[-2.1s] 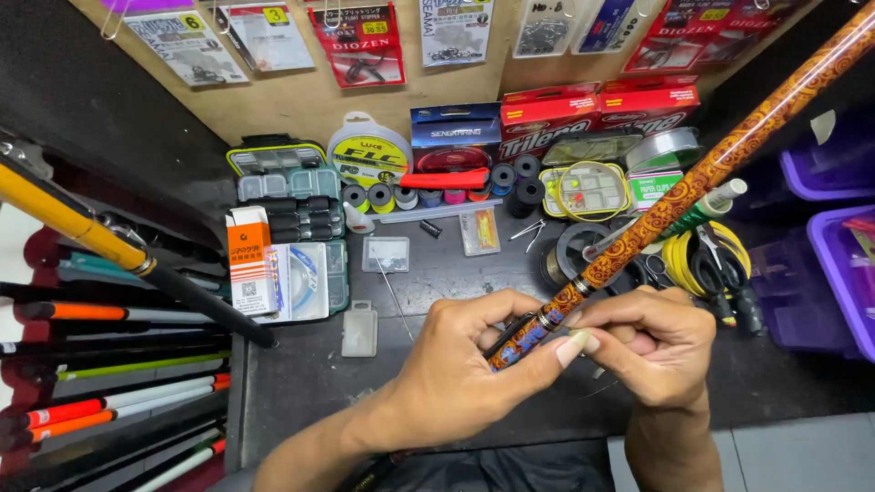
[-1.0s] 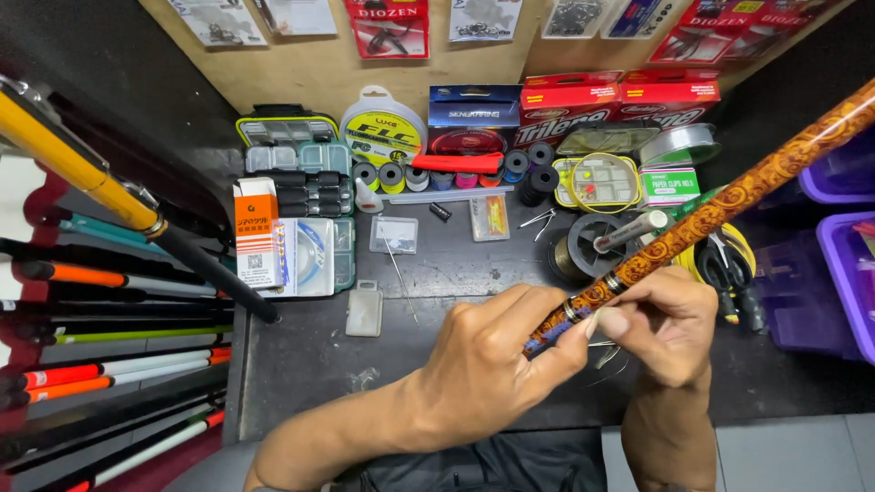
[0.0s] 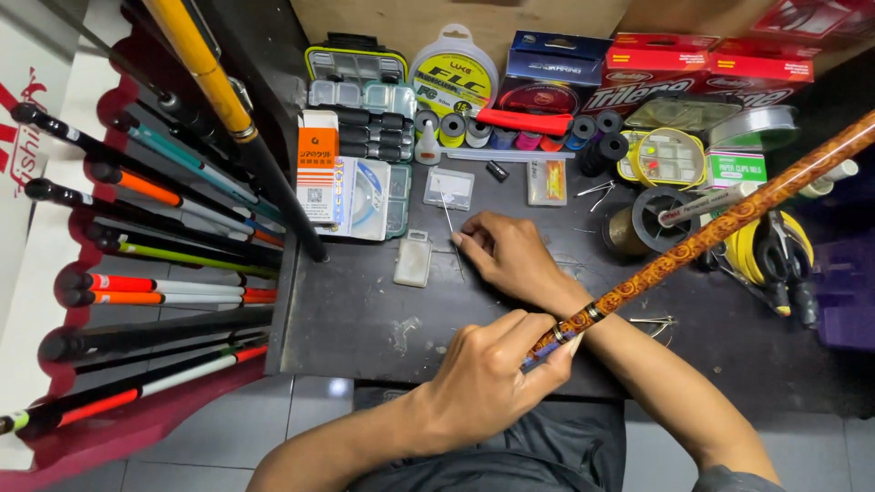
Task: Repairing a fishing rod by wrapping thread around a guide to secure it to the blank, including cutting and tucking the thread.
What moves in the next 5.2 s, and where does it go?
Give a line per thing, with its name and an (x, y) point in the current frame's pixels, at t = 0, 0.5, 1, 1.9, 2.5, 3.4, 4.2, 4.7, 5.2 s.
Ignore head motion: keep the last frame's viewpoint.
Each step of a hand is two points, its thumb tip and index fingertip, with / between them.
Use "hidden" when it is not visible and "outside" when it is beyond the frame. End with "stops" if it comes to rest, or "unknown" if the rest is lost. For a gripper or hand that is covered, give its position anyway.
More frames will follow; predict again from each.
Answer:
orange patterned fishing rod: (659, 269) (624, 271) (604, 252) (605, 253) (642, 280) (655, 298) (649, 291) (646, 288) (654, 295)
thin metal needle tool: (453, 238) (457, 231) (505, 218) (513, 224) (665, 393) (650, 430) (635, 429) (690, 388) (523, 228)
left hand: (564, 344)/(547, 347) (538, 360)/(519, 370) (525, 353)/(509, 362) (527, 354)/(513, 356) (564, 365)/(545, 353) (577, 383)/(553, 360) (569, 379)/(549, 358) (568, 379)/(544, 360) (569, 382)/(548, 369)
right hand: (456, 239)/(465, 236) (461, 238)/(468, 245) (505, 223)/(513, 228) (511, 221)/(516, 227) (678, 406)/(680, 396) (667, 442)/(673, 432) (649, 434)/(655, 425) (709, 397)/(702, 391) (531, 232)/(531, 236)

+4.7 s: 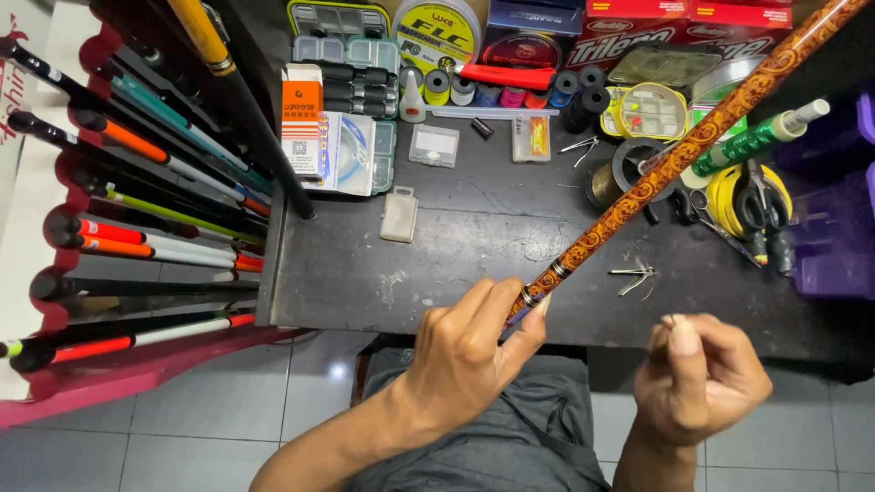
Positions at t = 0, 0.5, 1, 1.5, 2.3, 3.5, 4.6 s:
orange patterned fishing rod: (617, 216) (624, 222) (621, 207) (618, 200) (619, 194) (650, 193) (651, 191)
thin metal needle tool: (662, 320) (506, 179) (488, 171) (490, 171) (646, 282) (631, 339) (616, 330)
left hand: (543, 308)/(520, 292) (544, 311)/(524, 300) (541, 299)/(524, 290) (541, 289)/(523, 280) (546, 280)/(525, 266) (550, 273)/(541, 243) (546, 274)/(542, 245)
right hand: (681, 329)/(675, 326) (514, 184)/(514, 189) (491, 174)/(494, 180) (492, 173)/(494, 180) (654, 287)/(648, 292) (649, 358)/(648, 355) (629, 342)/(632, 337)

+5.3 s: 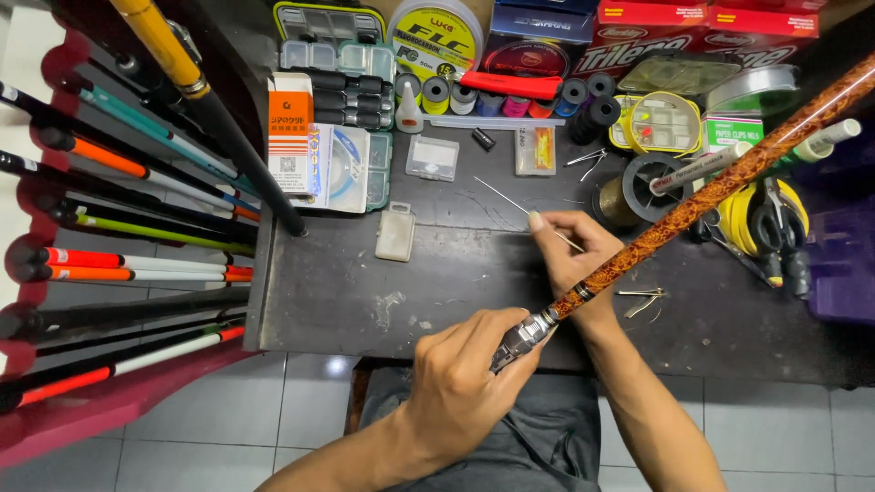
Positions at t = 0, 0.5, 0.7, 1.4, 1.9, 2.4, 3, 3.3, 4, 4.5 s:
orange patterned fishing rod: (647, 243) (638, 235) (634, 233) (630, 224) (643, 232) (648, 238) (644, 236) (647, 242) (632, 235) (629, 225)
thin metal needle tool: (528, 213) (493, 191) (493, 191) (539, 228) (619, 373) (615, 373) (621, 371) (631, 306) (492, 188) (497, 191)
left hand: (534, 329)/(523, 323) (520, 327)/(521, 316) (525, 324)/(518, 315) (529, 324)/(514, 309) (541, 325)/(523, 314) (545, 332)/(527, 321) (545, 331)/(522, 321) (545, 336)/(526, 325) (532, 324)/(515, 314) (528, 319)/(512, 307)
right hand: (535, 218)/(535, 222) (493, 192)/(497, 198) (493, 191)/(495, 197) (550, 240)/(551, 244) (636, 393)/(639, 386) (629, 392)/(636, 382) (638, 391)/(641, 387) (620, 287)/(615, 294) (493, 189)/(496, 196) (497, 190)/(499, 200)

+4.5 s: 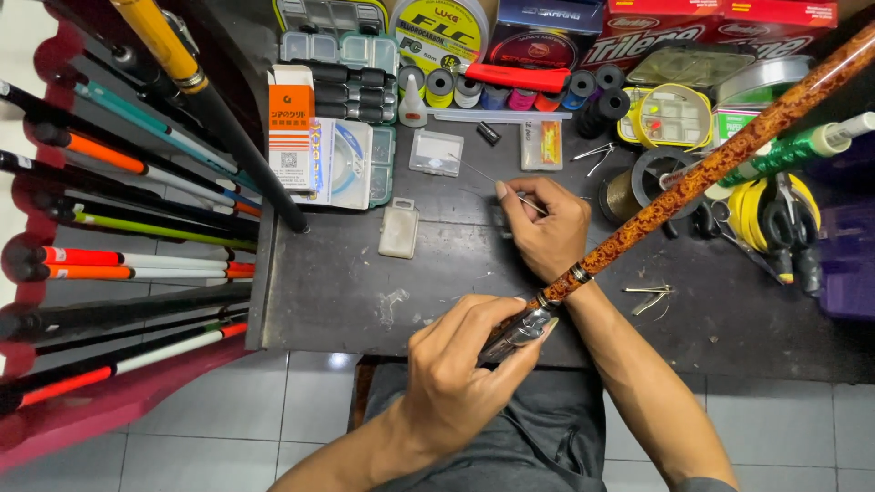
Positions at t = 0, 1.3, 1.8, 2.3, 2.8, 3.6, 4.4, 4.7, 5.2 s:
orange patterned fishing rod: (643, 223) (649, 225) (645, 219) (635, 228) (624, 218) (631, 214) (640, 221) (647, 224) (648, 239)
thin metal needle tool: (503, 186) (624, 370) (635, 290) (504, 184) (498, 185) (626, 364) (618, 367) (636, 366) (650, 317)
left hand: (537, 319)/(520, 307) (541, 321)/(523, 314) (543, 329)/(519, 309) (538, 333)/(516, 315) (533, 326)/(509, 305) (537, 331)/(516, 298) (542, 337)/(521, 304) (543, 345)/(529, 302) (537, 353)/(551, 310)
right hand: (503, 185)/(505, 195) (637, 391)/(646, 381) (626, 277)/(621, 285) (504, 184)/(507, 192) (498, 185)/(500, 194) (644, 383)/(650, 373) (632, 381)/(638, 373) (650, 384)/(658, 374) (662, 321)/(649, 325)

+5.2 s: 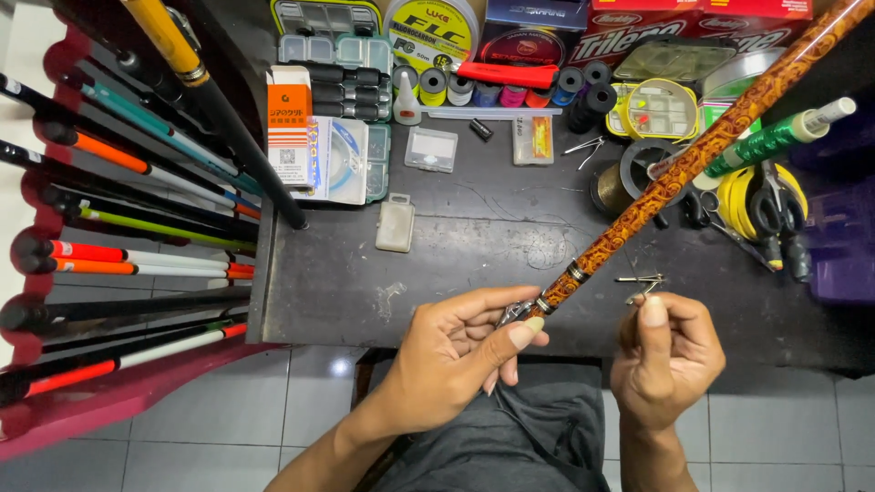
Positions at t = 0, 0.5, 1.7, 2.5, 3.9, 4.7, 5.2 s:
thin metal needle tool: (643, 301) (619, 279) (619, 279) (621, 281) (498, 176) (493, 176) (643, 302)
right hand: (654, 304)/(641, 310) (631, 288)/(618, 292) (633, 290)/(620, 294) (634, 292)/(620, 296) (501, 179)/(503, 184) (493, 178)/(494, 184) (650, 309)/(646, 309)

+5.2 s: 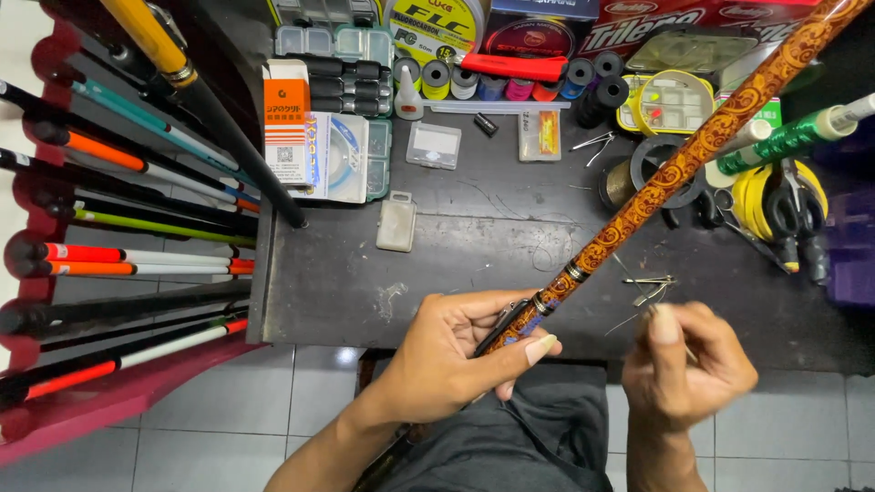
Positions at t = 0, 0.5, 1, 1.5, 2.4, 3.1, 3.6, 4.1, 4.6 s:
orange patterned fishing rod: (634, 215) (636, 220) (633, 222) (634, 233) (599, 249) (575, 281) (553, 272) (561, 228) (624, 244)
thin metal needle tool: (654, 312) (606, 366) (639, 360) (589, 215) (536, 183) (543, 191) stops
left hand: (545, 347)/(560, 296) (547, 355)/(563, 305) (544, 357)/(561, 303) (543, 359)/(545, 306) (520, 373)/(518, 323) (494, 406)/(499, 336) (475, 401)/(479, 336) (490, 367)/(487, 306) (538, 370)/(532, 325)
right hand: (661, 317)/(657, 316) (626, 387)/(632, 376) (660, 379)/(657, 367) (592, 230)/(590, 238) (547, 183)/(559, 204) (578, 392)/(561, 401) (834, 447)/(811, 465) (820, 454)/(803, 468) (719, 323)/(720, 317)

